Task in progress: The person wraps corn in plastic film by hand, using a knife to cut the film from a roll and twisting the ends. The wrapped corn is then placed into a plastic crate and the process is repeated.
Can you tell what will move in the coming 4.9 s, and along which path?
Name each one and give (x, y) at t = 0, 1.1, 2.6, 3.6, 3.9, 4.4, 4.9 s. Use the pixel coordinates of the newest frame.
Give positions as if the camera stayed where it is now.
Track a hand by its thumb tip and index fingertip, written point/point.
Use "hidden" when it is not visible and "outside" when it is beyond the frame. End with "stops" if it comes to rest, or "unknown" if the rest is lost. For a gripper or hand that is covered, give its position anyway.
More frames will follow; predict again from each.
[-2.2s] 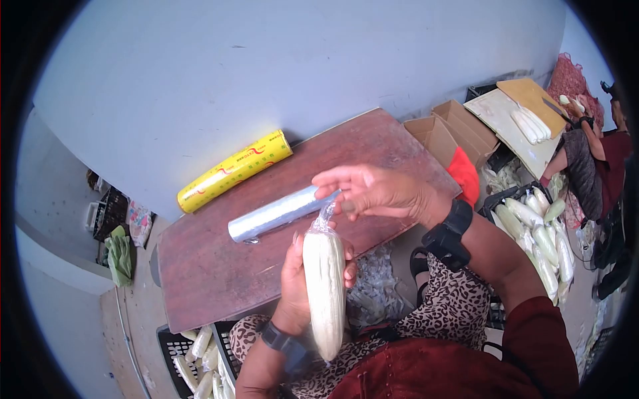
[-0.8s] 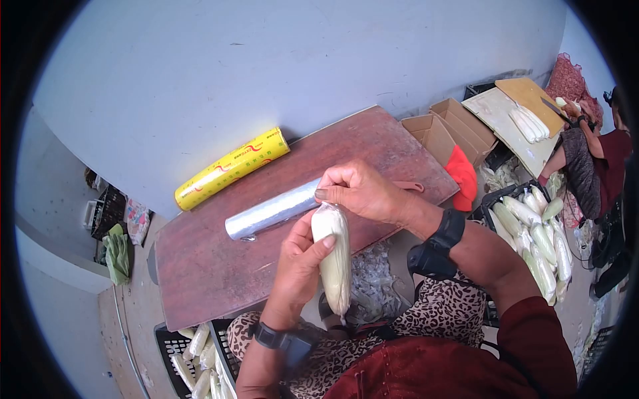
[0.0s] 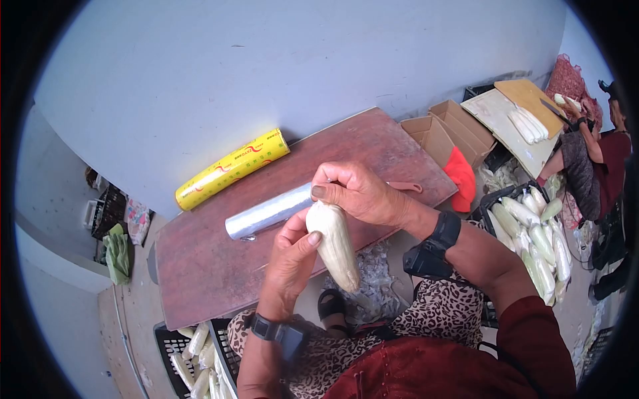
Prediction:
film-wrapped ear of corn: (333, 244) (337, 246) (315, 244) (318, 252) (320, 249) (320, 243) (319, 238)
left hand: (320, 233)/(316, 207) (333, 239)/(326, 209) (324, 237)/(311, 206) (324, 238)/(323, 209) (334, 237)/(327, 207) (334, 232)/(326, 200) (318, 211)/(313, 190)
right hand: (311, 191)/(315, 198) (314, 190)/(321, 194) (330, 190)/(327, 188) (316, 200)/(316, 194) (329, 198)/(323, 188) (330, 198)/(327, 195) (314, 179)/(314, 177)

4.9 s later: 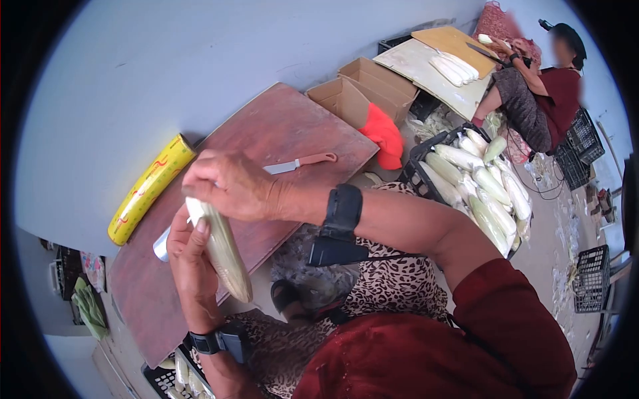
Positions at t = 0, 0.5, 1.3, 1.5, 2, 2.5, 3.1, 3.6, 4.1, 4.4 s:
film-wrapped ear of corn: (220, 247) (225, 230) (474, 157) (480, 167) (472, 146) hidden hidden hidden hidden hidden
left hand: (204, 222)/(200, 199) (215, 210)/(199, 181) (224, 201)/(222, 188) (233, 197)/(232, 187) (256, 192)/(254, 183) (268, 190)/(266, 181) (278, 189)/(273, 180) (284, 217)/(276, 206) (299, 203)/(289, 208) (297, 204)/(290, 207)
right hand: (188, 190)/(193, 186) (189, 205)/(189, 174) (447, 141)/(446, 124) (462, 155)/(464, 141) (487, 122)/(486, 108) (457, 146)/(448, 141) (451, 144)/(446, 135) (446, 123)/(443, 112) (452, 83)/(459, 70) (452, 78)/(465, 67)

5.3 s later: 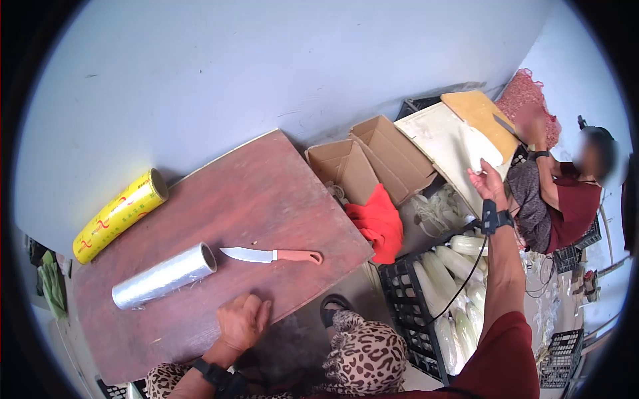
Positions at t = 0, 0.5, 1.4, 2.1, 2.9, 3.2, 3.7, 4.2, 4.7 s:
pale husked ear of corn: (475, 156) (324, 301) (170, 347) (160, 280) (174, 267) (175, 265) (182, 261) (207, 282) (209, 291)
left hand: (266, 304)/(257, 310) (247, 340)/(221, 311) (195, 381)/(189, 364) (156, 338)/(156, 337) (138, 308)/(140, 309) (134, 316)/(136, 318) (128, 318)/(127, 316) stops
right hand: (480, 159)/(478, 164) (364, 300)/(351, 284) (170, 382)/(163, 354) (142, 304)/(156, 286) (165, 299)/(171, 271) (166, 298)/(170, 262) (173, 289)/(177, 263) (199, 310)/(204, 281) (205, 316)/(204, 292)

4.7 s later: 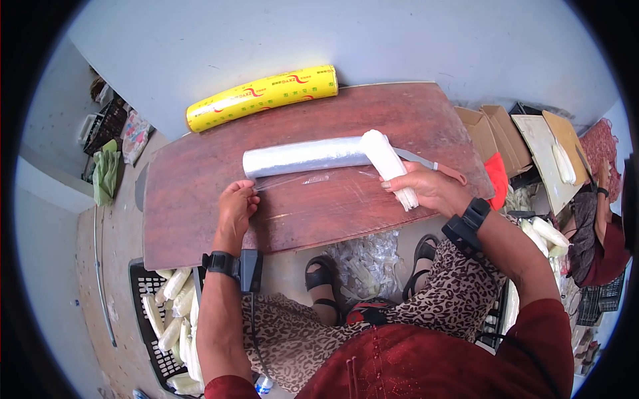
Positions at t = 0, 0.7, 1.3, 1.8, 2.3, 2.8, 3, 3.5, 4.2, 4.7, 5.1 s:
pale husked ear of corn: (389, 169) (399, 99) (386, 25) (386, 5) outside (447, 104) (434, 189) (417, 229) (404, 246) (401, 255) (393, 262)
roll of clear plastic film: (312, 156) (317, 129) (310, 121) (312, 113) (315, 119) (318, 125) (319, 132) (317, 136) (316, 147) (326, 159) (319, 160)
left hand: (248, 187)/(251, 183) (238, 149)/(238, 141) (204, 99)/(203, 92) (193, 85)/(192, 79) (188, 75)/(187, 68) (210, 170)/(214, 159) (241, 230)/(245, 223) (271, 267)/(277, 263) (281, 281)/(282, 276) (272, 180)/(264, 168) (323, 170)/(311, 148)
right hand: (387, 186)/(379, 170) (392, 110)/(385, 102) (375, 35)/(370, 31) (372, 13)/(371, 8) (369, 4)/(370, 2) (438, 140)/(427, 111) (427, 229)/(421, 189) (417, 259)/(416, 232) (410, 271)/(410, 248) (408, 274)/(404, 251) (405, 272)/(396, 255)

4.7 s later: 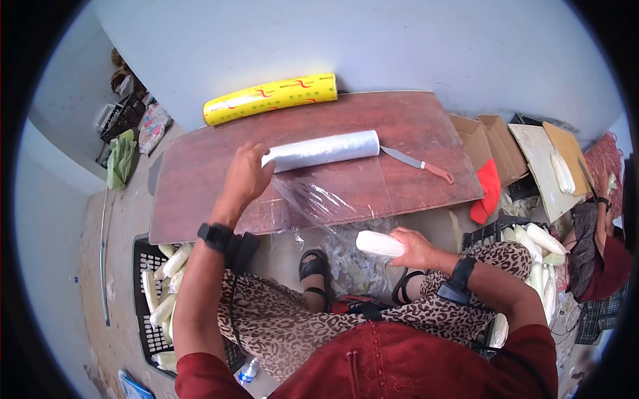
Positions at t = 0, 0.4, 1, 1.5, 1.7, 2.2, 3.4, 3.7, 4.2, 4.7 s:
pale husked ear of corn: (385, 245) (378, 252) (367, 244) (375, 272) (363, 231) (334, 126) (356, 189) (356, 211) (365, 246) (372, 251)
roll of clear plastic film: (319, 151) (316, 153) (320, 136) (322, 135) (320, 140) stops
left hand: (270, 164)/(265, 153) (317, 161)/(308, 142) (317, 148)/(318, 123) (307, 132)/(300, 111) (277, 154)/(272, 157) (296, 183)/(288, 188) (259, 217)/(251, 218) (253, 222)/(245, 215) (256, 222)/(262, 218) (254, 221)/(260, 218)
right hand: (391, 264)/(389, 243) (389, 263)/(380, 246) (380, 253)/(371, 234) (396, 270)/(382, 261) (378, 257)/(360, 231) (332, 149)/(321, 131) (359, 212)/(355, 195) (368, 232)/(357, 204) (384, 248)/(364, 230) (387, 244)/(371, 237)

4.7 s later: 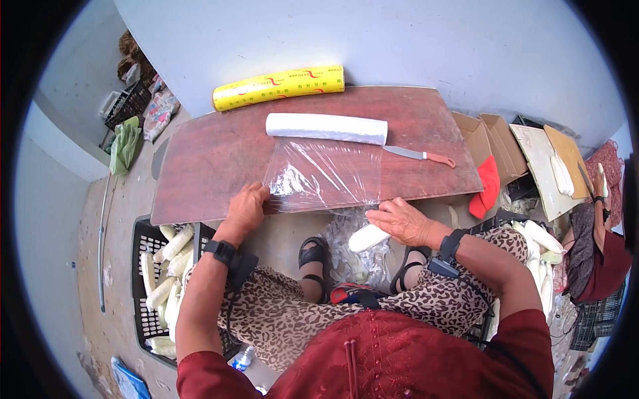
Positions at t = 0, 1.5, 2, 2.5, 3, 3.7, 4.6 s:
pale husked ear of corn: (373, 235) (309, 185) (308, 186) (311, 186) (312, 183) (316, 183) (326, 181)
left hand: (259, 201)/(265, 199) (260, 205)/(251, 202) (258, 200)/(251, 204) (251, 184)/(250, 185) (252, 174)/(249, 172) (241, 156)/(240, 153) (326, 195)/(310, 174)
right hand: (388, 229)/(373, 222) (322, 201)/(315, 171) (323, 201)/(314, 173) (320, 210)/(313, 177) (325, 198)/(318, 174) (327, 190)/(320, 172) (358, 200)/(356, 159)

